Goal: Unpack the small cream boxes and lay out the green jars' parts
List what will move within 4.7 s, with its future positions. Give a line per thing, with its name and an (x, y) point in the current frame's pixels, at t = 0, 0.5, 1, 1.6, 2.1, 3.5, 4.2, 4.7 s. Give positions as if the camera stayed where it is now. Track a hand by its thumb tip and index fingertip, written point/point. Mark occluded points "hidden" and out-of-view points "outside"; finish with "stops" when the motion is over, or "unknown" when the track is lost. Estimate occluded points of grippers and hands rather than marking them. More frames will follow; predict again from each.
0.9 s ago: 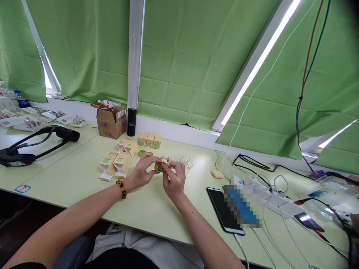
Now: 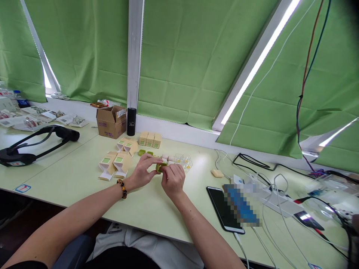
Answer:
green square jar shell: (160, 168) (160, 165) (160, 165) (152, 153) (141, 148) (140, 158) stops
small clear yellowish insert: hidden hidden hidden (165, 166) (162, 157) (158, 160) stops
left hand: (160, 169)/(163, 163) (160, 169)/(162, 160) (159, 167)/(161, 159) (152, 153)/(150, 152) (141, 144)/(142, 150) (137, 159)/(137, 162) stops
right hand: (166, 168)/(162, 171) (166, 168)/(161, 169) (165, 169)/(161, 169) (169, 167)/(165, 167) (166, 156)/(164, 157) (150, 183)/(147, 182) (147, 180)/(145, 170) (147, 179)/(145, 171)

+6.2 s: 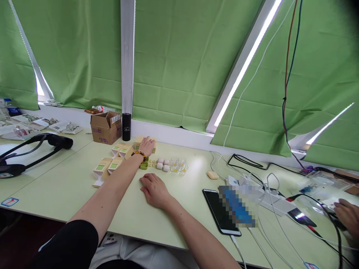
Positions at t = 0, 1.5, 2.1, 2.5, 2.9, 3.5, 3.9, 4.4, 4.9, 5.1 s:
small cream box with green label: (152, 147) (152, 172) (152, 174) (153, 172) (153, 172) (154, 168) stops
left hand: (149, 149)/(154, 145) (149, 180)/(151, 165) (145, 179)/(149, 161) (147, 179)/(150, 161) (153, 179)/(149, 171) (148, 173)/(151, 171) (147, 173)/(151, 171) (148, 173)/(153, 169) stops
right hand: (143, 189)/(140, 182) (159, 182)/(156, 168) (160, 174)/(159, 167) (161, 172)/(161, 166) (161, 170)/(160, 165) (155, 177)/(159, 164) (155, 178)/(157, 165) (156, 178)/(157, 162) (156, 178)/(159, 162) (159, 177)/(161, 162)

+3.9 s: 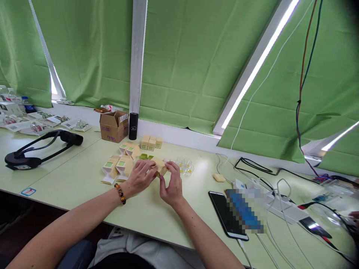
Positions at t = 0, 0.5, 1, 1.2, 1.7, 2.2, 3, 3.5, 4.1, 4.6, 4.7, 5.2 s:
small cream box with green label: (160, 167) (160, 166) (161, 168) (161, 168) (161, 166) (160, 166) (160, 165) (158, 170) (152, 161) (151, 161) (152, 161) (154, 163)
green square jar shell: hidden hidden hidden hidden hidden hidden hidden hidden (170, 166) (168, 177) (163, 179) (163, 175)
clear plastic jar cover: hidden hidden hidden hidden hidden hidden hidden hidden (165, 167) (164, 178) (160, 180) (161, 179)
left hand: (154, 172)/(158, 170) (154, 171)/(160, 168) (157, 173)/(160, 169) (155, 173)/(160, 168) (157, 174)/(159, 165) (156, 173)/(162, 161) (154, 170)/(159, 157) (154, 173)/(167, 167) (148, 165)/(157, 155) (147, 164)/(156, 155) (147, 165)/(158, 157) (148, 168)/(161, 160)
right hand: (162, 177)/(165, 164) (162, 177)/(165, 162) (162, 177)/(166, 161) (165, 177)/(168, 161) (174, 167)/(179, 160) (177, 167)/(182, 160) (164, 172)/(161, 174) (165, 170)/(162, 170) (174, 164)/(174, 166) (170, 168)/(170, 172) (165, 170)/(166, 174) (166, 167)/(166, 171)

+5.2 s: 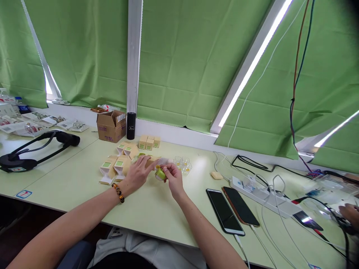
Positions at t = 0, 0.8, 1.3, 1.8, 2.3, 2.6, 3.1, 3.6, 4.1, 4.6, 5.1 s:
small cream box with green label: (152, 162) (150, 158) (151, 157) (151, 157) (154, 162) (156, 167) (163, 169) (162, 160) (161, 160) (162, 161) (161, 164)
green square jar shell: (161, 174) (168, 175) (165, 176) stops
clear plastic jar cover: (159, 178) (163, 181) (164, 183) stops
left hand: (146, 168)/(159, 159) (148, 164)/(152, 151) (147, 158)/(149, 150) (146, 159)/(149, 152) (148, 161)/(153, 157) (151, 165)/(155, 160) (156, 172)/(159, 160) (156, 170)/(158, 159) (155, 169)/(155, 159) (155, 174)/(156, 159) (153, 167)/(158, 162)
right hand: (163, 166)/(164, 170) (170, 171)/(168, 174) (166, 171)/(163, 174) (167, 172)/(163, 175) (166, 174)/(163, 170) (164, 172)/(161, 166) (165, 174)/(164, 163) (163, 165)/(163, 159) (160, 164)/(162, 157) (165, 163)/(165, 158) (165, 163)/(165, 160)

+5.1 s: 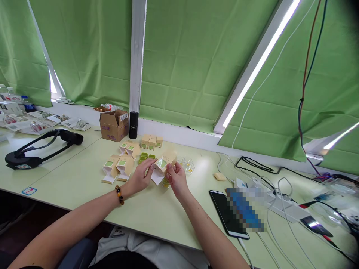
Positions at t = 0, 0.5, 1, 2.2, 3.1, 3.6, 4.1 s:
small cream box with green label: (163, 164) (164, 165) (163, 165) (160, 159) (189, 149) (187, 150) (186, 150)
left hand: (156, 167)/(160, 162) (161, 172)/(159, 164) (159, 169)/(159, 167) (153, 164)/(153, 161) (156, 166)/(159, 166) stops
right hand: (168, 163)/(168, 161) (167, 163)/(167, 160) (166, 165)/(168, 162) (168, 168)/(169, 164) (193, 148)/(194, 149) unknown

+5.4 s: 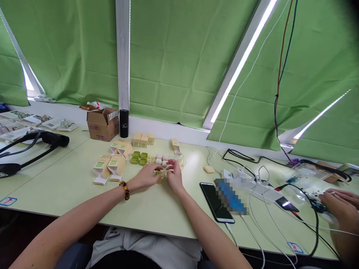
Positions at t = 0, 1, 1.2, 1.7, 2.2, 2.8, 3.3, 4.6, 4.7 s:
green square jar shell: (161, 173) (154, 167) (154, 168) (145, 157) (147, 159) (147, 159) (148, 160) (156, 170) (158, 170)
clear plastic jar cover: (161, 179) (157, 172) (157, 172) (159, 167) (164, 166) (182, 164) (181, 171) stops
white inner jar pot: hidden hidden hidden (149, 158) (152, 160) (152, 161) (153, 161) (157, 165) (159, 164)
left hand: (163, 174)/(164, 171) (154, 162)/(151, 166) (155, 162)/(151, 165) (144, 151)/(142, 156) (146, 154)/(144, 158) (147, 154)/(145, 158) (148, 155)/(145, 159) (160, 173)/(162, 170) (162, 175)/(163, 172)
right hand: (168, 171)/(168, 162) (155, 175)/(159, 163) (156, 172)/(159, 163) (165, 173)/(162, 165) (164, 173)/(169, 163) (189, 164)/(186, 165) (191, 173)/(186, 173) (157, 172)/(160, 163) (159, 170)/(161, 162)

